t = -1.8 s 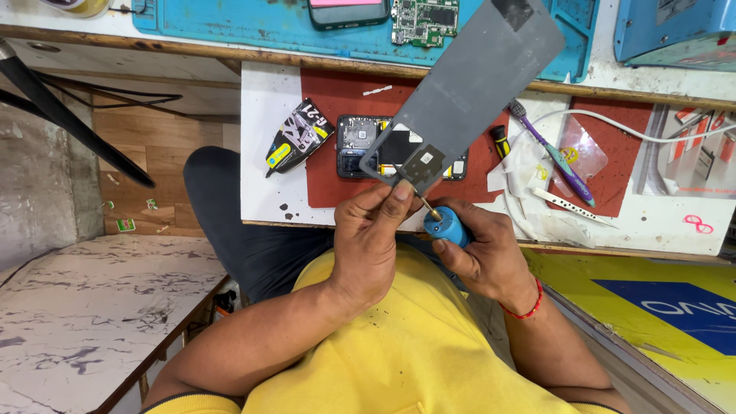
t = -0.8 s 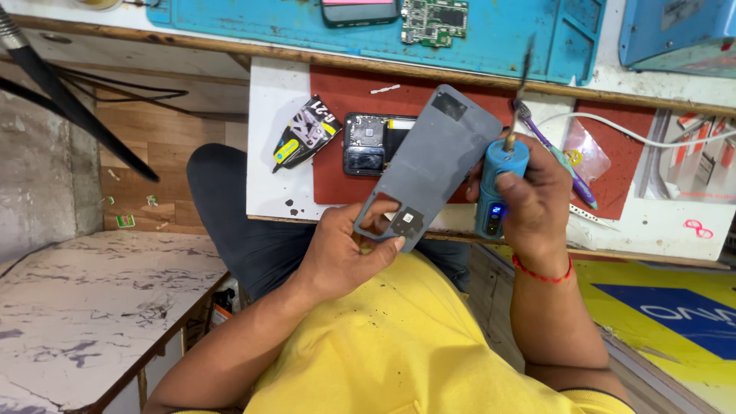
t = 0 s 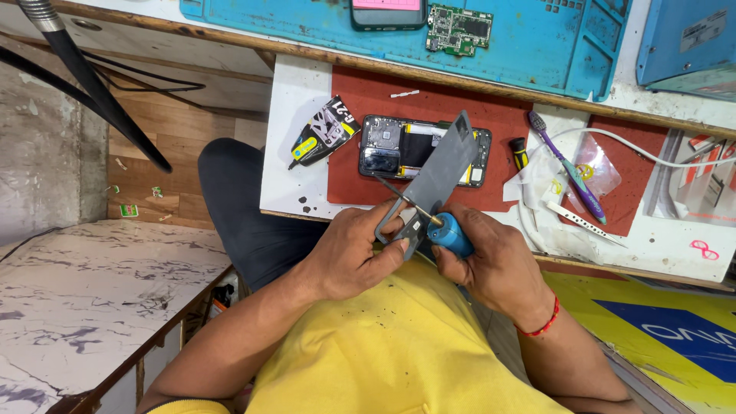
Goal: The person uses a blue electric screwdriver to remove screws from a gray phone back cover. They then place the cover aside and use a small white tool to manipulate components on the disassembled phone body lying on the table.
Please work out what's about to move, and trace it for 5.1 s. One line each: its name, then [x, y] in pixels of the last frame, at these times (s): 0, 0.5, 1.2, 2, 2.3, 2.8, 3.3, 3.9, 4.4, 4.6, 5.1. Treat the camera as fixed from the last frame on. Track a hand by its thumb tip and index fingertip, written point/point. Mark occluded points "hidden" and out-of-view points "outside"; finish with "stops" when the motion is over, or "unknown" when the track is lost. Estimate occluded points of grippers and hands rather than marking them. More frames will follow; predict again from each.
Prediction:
gray phone back cover: [431, 184] [432, 184] [439, 186] [428, 189] [429, 188] [426, 201] [419, 228] [369, 212] [370, 218] stops
blue electric screwdriver: [451, 235] [452, 236] [444, 244] [458, 228] [460, 232] [506, 213] [486, 205] [458, 218] [468, 217] [465, 221] [466, 225]
left hand: [403, 244]/[417, 193] [404, 246]/[421, 199] [407, 247]/[416, 223] [401, 252]/[415, 201] [397, 256]/[414, 185] [377, 256]/[400, 200] [395, 281]/[410, 253] [379, 213]/[389, 198] [378, 220]/[385, 203] stops
right hand: [434, 249]/[443, 212] [435, 250]/[443, 213] [433, 257]/[439, 218] [441, 243]/[451, 204] [444, 244]/[454, 203] [510, 193]/[486, 179] [478, 198]/[469, 174] [455, 226]/[454, 191] [459, 232]/[459, 191] [458, 237]/[457, 195] [457, 241]/[457, 201]

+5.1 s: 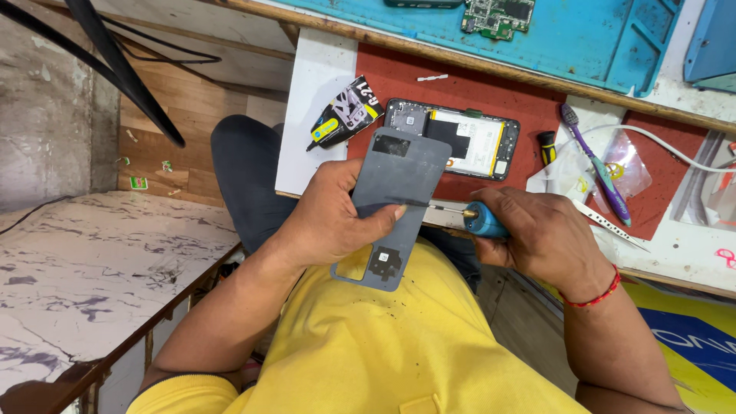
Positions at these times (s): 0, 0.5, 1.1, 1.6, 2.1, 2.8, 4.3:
gray phone back cover: [391, 208] [393, 213] [410, 224] [408, 230] [411, 228] [407, 217] outside
blue electric screwdriver: [485, 221] [493, 208] [478, 210] [484, 210] [472, 218] [523, 205] [678, 190]
black and white R-21 glue tube: [346, 114] [346, 114] [346, 114] [346, 114] [346, 114] [346, 114] [355, 144]
left hand: [400, 212]/[408, 195] [402, 220]/[410, 197] [420, 232]/[424, 203] [416, 239]/[432, 175] [416, 236]/[439, 156] [418, 219]/[429, 172] [354, 168]/[350, 135]
right hand: [475, 236]/[478, 196] [477, 225]/[486, 184] [461, 224]/[474, 182] [468, 224]/[480, 183] [450, 233]/[467, 192] [500, 217]/[516, 183] [519, 189]/[582, 133]

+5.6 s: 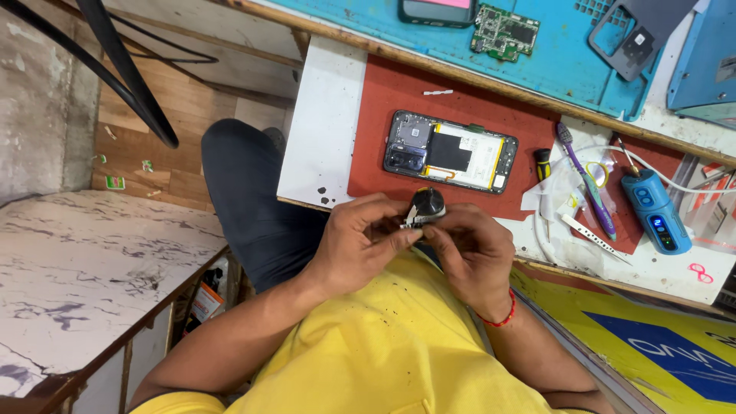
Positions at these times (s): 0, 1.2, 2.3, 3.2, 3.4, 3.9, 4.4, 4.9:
black and white R-21 glue tube: [423, 208] [445, 144] [426, 131] [428, 141] [427, 145] [418, 156] [412, 163] [410, 172]
left hand: [414, 233]/[418, 211] [407, 203]/[403, 183] [370, 173]/[356, 162] stops
right hand: [427, 232]/[434, 221] [444, 159]/[447, 126] [439, 137]/[424, 115] [438, 146]/[424, 124] [436, 149]/[422, 129] [441, 162]/[414, 141] [440, 170]/[411, 151] [436, 179]/[407, 161]

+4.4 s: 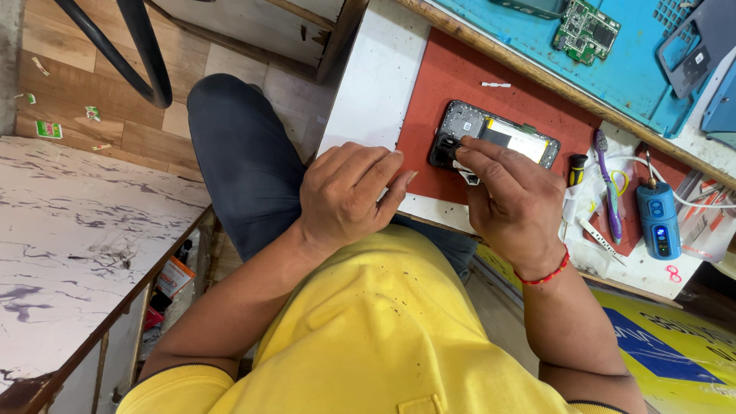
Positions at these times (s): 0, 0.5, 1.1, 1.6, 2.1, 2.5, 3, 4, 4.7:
black and white R-21 glue tube: [460, 166] [457, 176] [473, 187] [493, 196] [501, 200] [510, 203] [523, 207] [542, 210] [549, 211]
left hand: [409, 172]/[398, 158] [411, 172]/[398, 159] [409, 170]/[399, 158] [413, 168]/[405, 154] [409, 168]/[402, 155] [410, 167]/[402, 153] [409, 166]/[401, 151] [403, 161]/[389, 147] [398, 157]/[386, 142]
right hand: [484, 175]/[462, 153] [480, 184]/[456, 164] [489, 193]/[474, 174] [504, 205]/[496, 181] [510, 210]/[505, 186] [519, 212]/[514, 189] [528, 216]/[529, 192] [543, 219]/[549, 197] [549, 221]/[558, 199]

